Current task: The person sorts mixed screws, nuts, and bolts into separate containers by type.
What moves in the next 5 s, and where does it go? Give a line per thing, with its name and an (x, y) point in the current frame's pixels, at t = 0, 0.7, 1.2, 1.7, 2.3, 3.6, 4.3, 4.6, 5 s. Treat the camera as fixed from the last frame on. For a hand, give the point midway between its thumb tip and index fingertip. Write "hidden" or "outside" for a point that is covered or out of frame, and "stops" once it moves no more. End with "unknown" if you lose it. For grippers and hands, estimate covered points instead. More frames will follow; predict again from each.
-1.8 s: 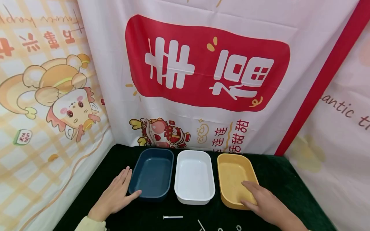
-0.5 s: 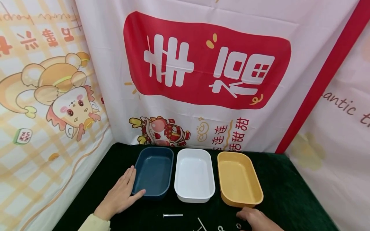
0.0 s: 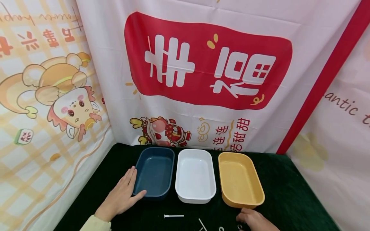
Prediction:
metal hex nut: (240, 227) (240, 228) (238, 229) (226, 224) (203, 206) (169, 176) (147, 185) stops
right hand: (234, 227) (234, 229) outside (218, 227) (198, 208) (162, 177) (166, 172) (174, 173) (190, 183)

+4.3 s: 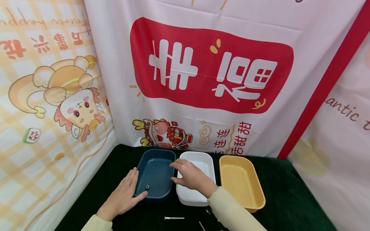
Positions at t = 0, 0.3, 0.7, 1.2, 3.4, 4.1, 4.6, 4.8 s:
metal hex nut: hidden hidden hidden hidden hidden (224, 224) (209, 199) (203, 191)
right hand: (168, 172) (176, 174) (191, 184) (211, 203) outside (215, 226) (205, 201) (200, 193)

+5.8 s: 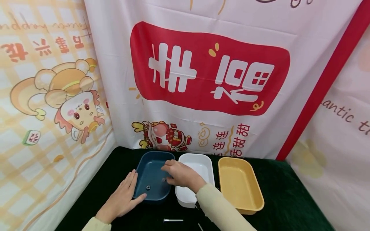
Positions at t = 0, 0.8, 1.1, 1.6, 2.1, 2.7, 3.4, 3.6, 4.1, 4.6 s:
metal hex nut: hidden hidden hidden hidden hidden hidden hidden hidden (227, 230) (224, 214)
right hand: (162, 176) (182, 179) (194, 188) (209, 209) outside outside outside outside outside (219, 217)

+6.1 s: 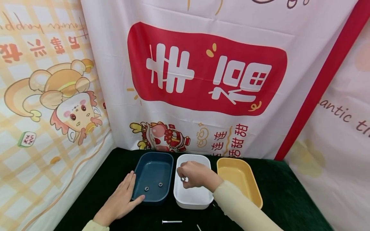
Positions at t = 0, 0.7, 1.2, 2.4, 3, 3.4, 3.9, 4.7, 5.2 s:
metal hex nut: (183, 179) (169, 176) (164, 181) stops
right hand: (181, 181) (165, 178) (163, 171) (193, 193) (206, 212) (212, 229) outside stops

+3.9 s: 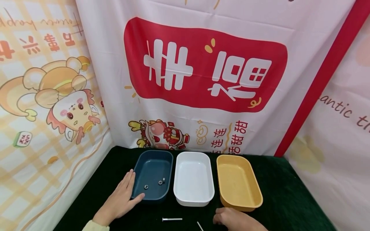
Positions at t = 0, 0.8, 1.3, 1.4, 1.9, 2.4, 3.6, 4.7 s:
metal hex nut: hidden hidden (219, 228) (219, 228) (214, 219) (203, 196) (165, 175) (157, 191)
right hand: (211, 230) outside outside outside (209, 220) (197, 200) (161, 178) (172, 165)

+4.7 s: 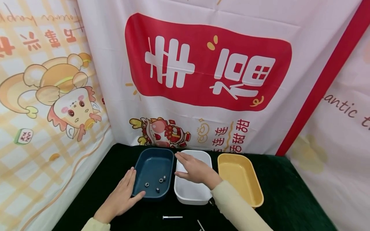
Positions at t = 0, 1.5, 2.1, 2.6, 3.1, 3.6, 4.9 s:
right hand: (172, 163) (201, 184) unknown

